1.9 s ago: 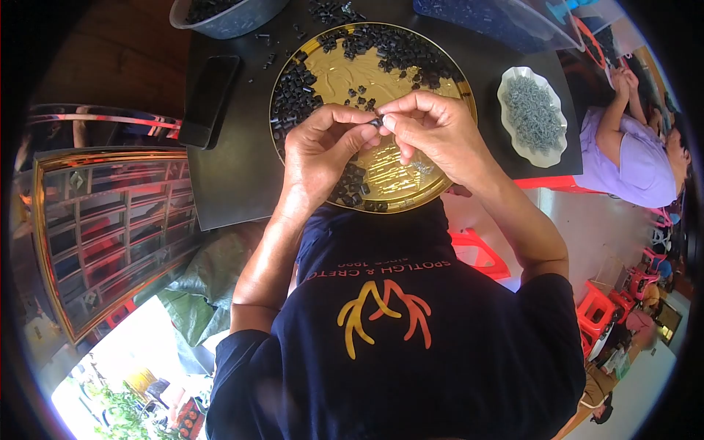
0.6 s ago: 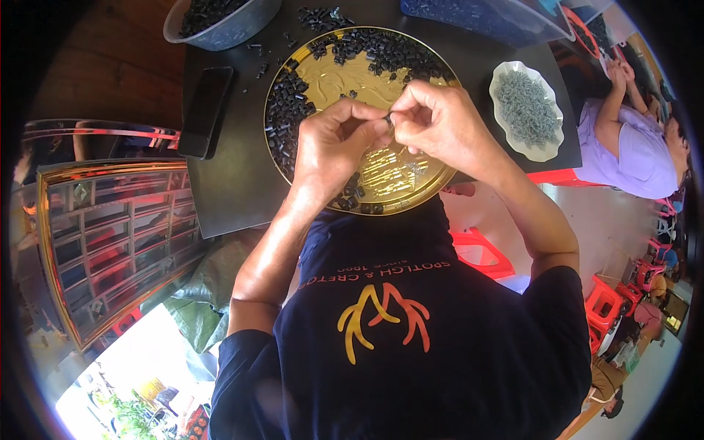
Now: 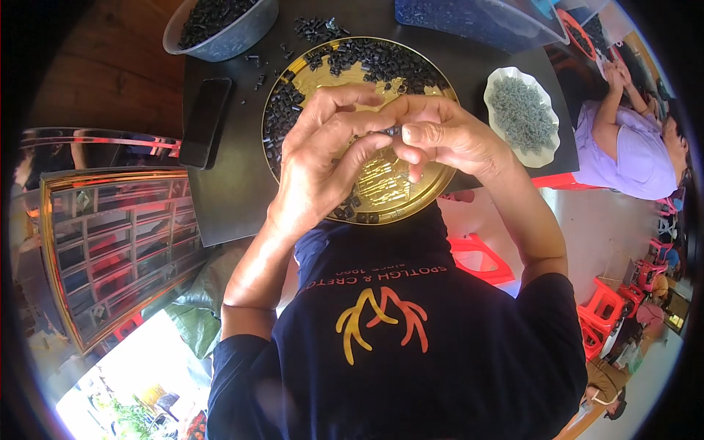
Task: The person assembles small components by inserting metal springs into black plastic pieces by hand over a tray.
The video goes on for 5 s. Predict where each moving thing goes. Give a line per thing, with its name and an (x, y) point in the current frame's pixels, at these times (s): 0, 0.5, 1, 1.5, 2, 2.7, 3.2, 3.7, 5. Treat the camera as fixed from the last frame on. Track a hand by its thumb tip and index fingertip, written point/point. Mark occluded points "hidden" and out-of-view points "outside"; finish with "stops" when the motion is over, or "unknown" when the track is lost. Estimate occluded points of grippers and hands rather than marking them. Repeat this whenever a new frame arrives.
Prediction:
left hand: (385, 139)/(385, 117) (383, 131)/(384, 113) (218, 10)/outside (302, 86)/(305, 75) (323, 125)/(326, 114) (331, 142)/(334, 132) (358, 153)/(359, 144) (365, 148)/(366, 137) (377, 134)/(371, 126)
right hand: (409, 126)/(379, 128) (401, 124)/(368, 124) (417, 108)/(401, 110) (436, 120)/(429, 114) (429, 166)/(433, 162) (410, 163)/(413, 158) (404, 135)/(406, 128) (395, 146)/(399, 137) (388, 131)/(384, 116)

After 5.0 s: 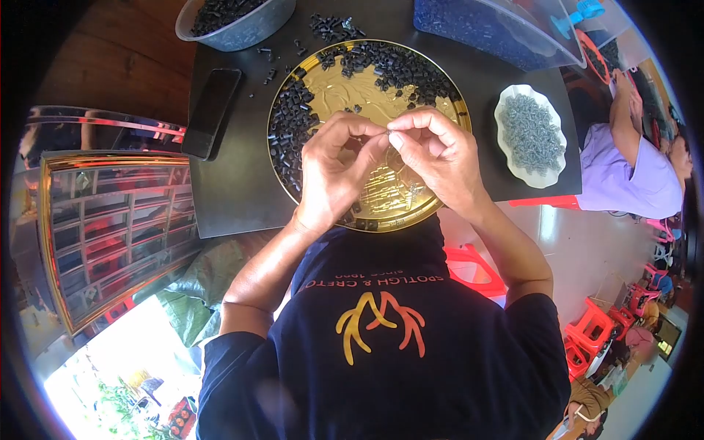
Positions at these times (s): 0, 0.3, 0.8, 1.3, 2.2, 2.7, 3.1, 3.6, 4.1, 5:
black plastic piece: hidden hidden hidden hidden (392, 117) (389, 125) (374, 136) (283, 143) (281, 146) (354, 132)
small metal spring: (388, 130) (400, 123) (414, 130) (415, 130) (406, 120) (397, 125) hidden hidden hidden hidden
left hand: (384, 143)/(380, 134) (382, 141)/(379, 142) (357, 85)/(356, 76) (362, 74)/(361, 63) (388, 132)/(389, 107) (383, 137)/(382, 118) (370, 144)/(369, 131) (282, 152)/(283, 137) (279, 153)/(278, 140) (352, 140)/(350, 127)
right hand: (396, 141)/(394, 125) (407, 133)/(404, 117) (422, 135)/(415, 128) (424, 132)/(416, 127) (422, 121)/(412, 110) (407, 128)/(400, 118) (388, 162)/(382, 132) (404, 93)/(404, 87) (359, 109)/(356, 101) (368, 132)/(361, 115)

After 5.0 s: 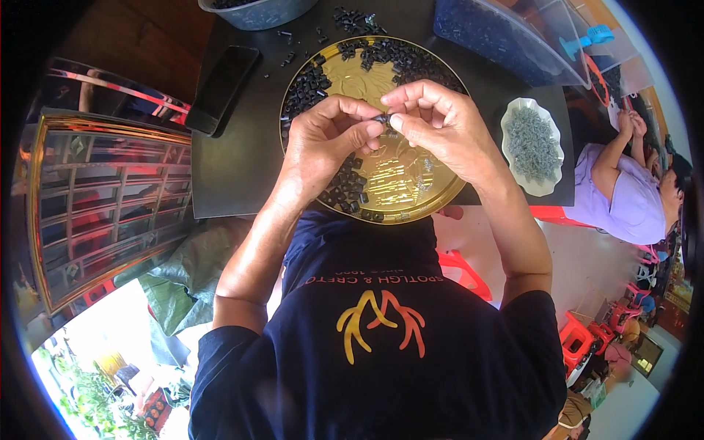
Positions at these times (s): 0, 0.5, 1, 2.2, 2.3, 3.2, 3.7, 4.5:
black plastic piece: (378, 120) (387, 129) (393, 136) (412, 130) (417, 134) (417, 128) (412, 133) (422, 126)
small black plastic cap: (387, 118) (391, 129) (398, 136) (418, 131) (424, 135) hidden hidden hidden
left hand: (377, 127)/(374, 115) (384, 138)/(384, 124) (388, 143)/(392, 131) (403, 136)/(409, 119) (409, 139)/(418, 122) (409, 134)/(413, 120) (408, 140)/(404, 130) (417, 131)/(419, 120)
right hand: (394, 121)/(387, 104) (398, 130)/(390, 116) (405, 136)/(399, 134) (429, 131)/(418, 134) (433, 133)/(406, 128) (432, 127)/(417, 130) (424, 135)/(417, 133) (430, 128)/(427, 130)

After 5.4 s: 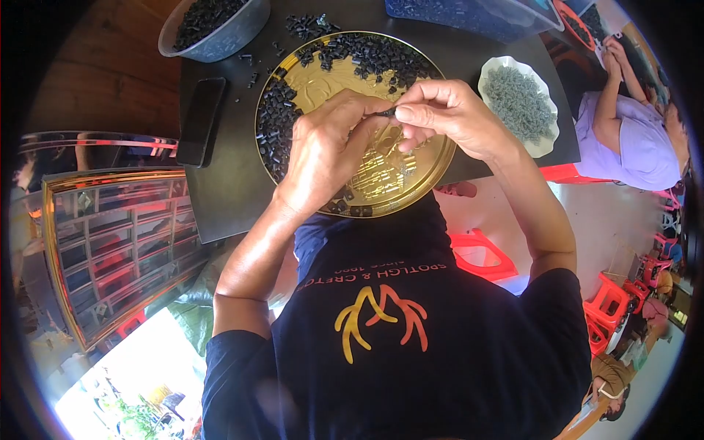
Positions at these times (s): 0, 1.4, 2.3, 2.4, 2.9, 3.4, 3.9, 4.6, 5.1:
left hand: (375, 123)/(380, 107) (239, 34)/(236, 19) (248, 133)/(249, 119) (251, 132)/(250, 119) (257, 132)/(254, 116) (260, 135)/(255, 117) (260, 136)/(257, 118) (261, 118)/(262, 101) (320, 71)/(322, 63)
right hand: (402, 114)/(395, 118) (474, 124)/(470, 136) (460, 112)/(458, 130) (459, 112)/(457, 130) (456, 114)/(459, 135) (456, 123)/(456, 130) (375, 139)/(371, 130) (372, 135)/(378, 131) (382, 139)/(374, 134)

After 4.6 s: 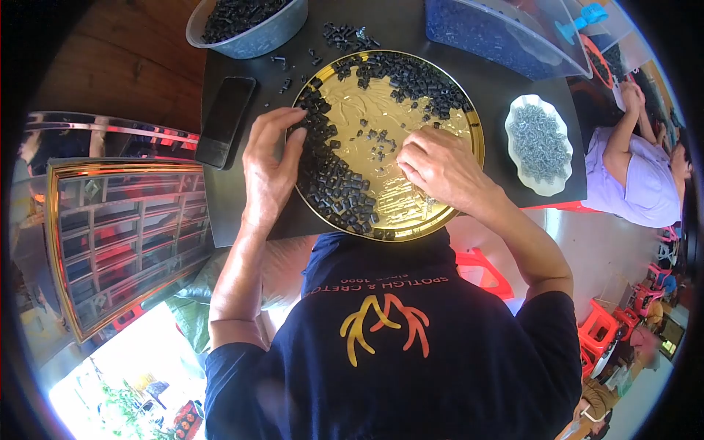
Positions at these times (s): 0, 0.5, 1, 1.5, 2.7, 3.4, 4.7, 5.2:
black plastic piece: hidden hidden hidden hidden hidden (372, 103) (393, 127) (374, 135)
small metal spring: hidden hidden hidden hidden (398, 148) (408, 140) (399, 127) hidden
left hand: (299, 132)/(302, 115) (361, 89)/(364, 81) (350, 92)/(354, 82) (376, 114)/(380, 105) (359, 105)/(360, 94) (363, 111)/(365, 97) (373, 128)/(382, 119) (364, 140)/(363, 132)
right hand: (405, 163)/(412, 160) (413, 167)/(408, 162) (414, 166)/(409, 162) (411, 166)/(410, 163) (413, 155)/(408, 144) (418, 148)/(411, 137) (408, 136)/(407, 120) (379, 167)/(377, 129)

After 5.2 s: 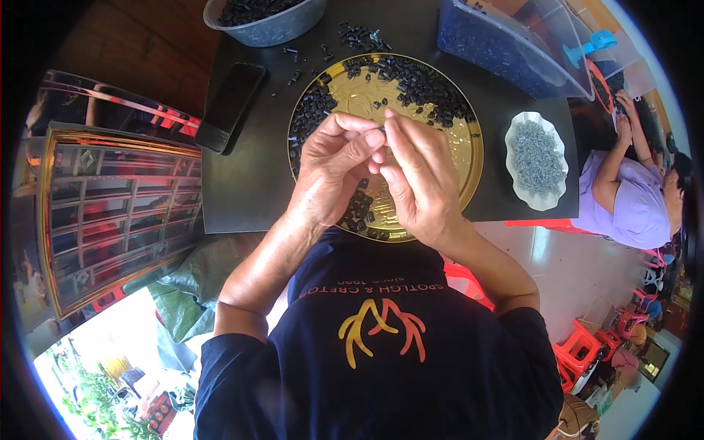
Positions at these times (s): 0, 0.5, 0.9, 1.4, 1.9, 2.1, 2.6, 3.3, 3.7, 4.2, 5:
black plastic piece: (383, 131) (330, 123) (328, 121) (354, 116) (366, 123) (369, 124) (379, 123) (399, 143) (384, 108) hidden hidden
small black plastic cap: hidden hidden hidden (371, 114) (372, 121) (375, 123) (381, 123) (404, 143) (388, 108) hidden hidden
left hand: (373, 134)/(373, 127) (320, 128)/(322, 119) (319, 126)/(320, 116) (345, 123)/(347, 111) (362, 128)/(361, 118) (363, 130)/(364, 118) (376, 133)/(373, 122) (390, 152)/(394, 135) (372, 112)/(371, 96) (275, 4)/outside (299, 123)/(298, 106)
right hand: (385, 163)/(388, 124) (390, 78)/(390, 72) (369, 78)/(367, 74) (381, 113)/(369, 102) (381, 122)/(374, 112) (383, 122)/(376, 115) (388, 129)/(391, 124) (422, 138)/(368, 133) (408, 114)/(372, 120) (460, 90)/(448, 86) (375, 78)/(358, 68)

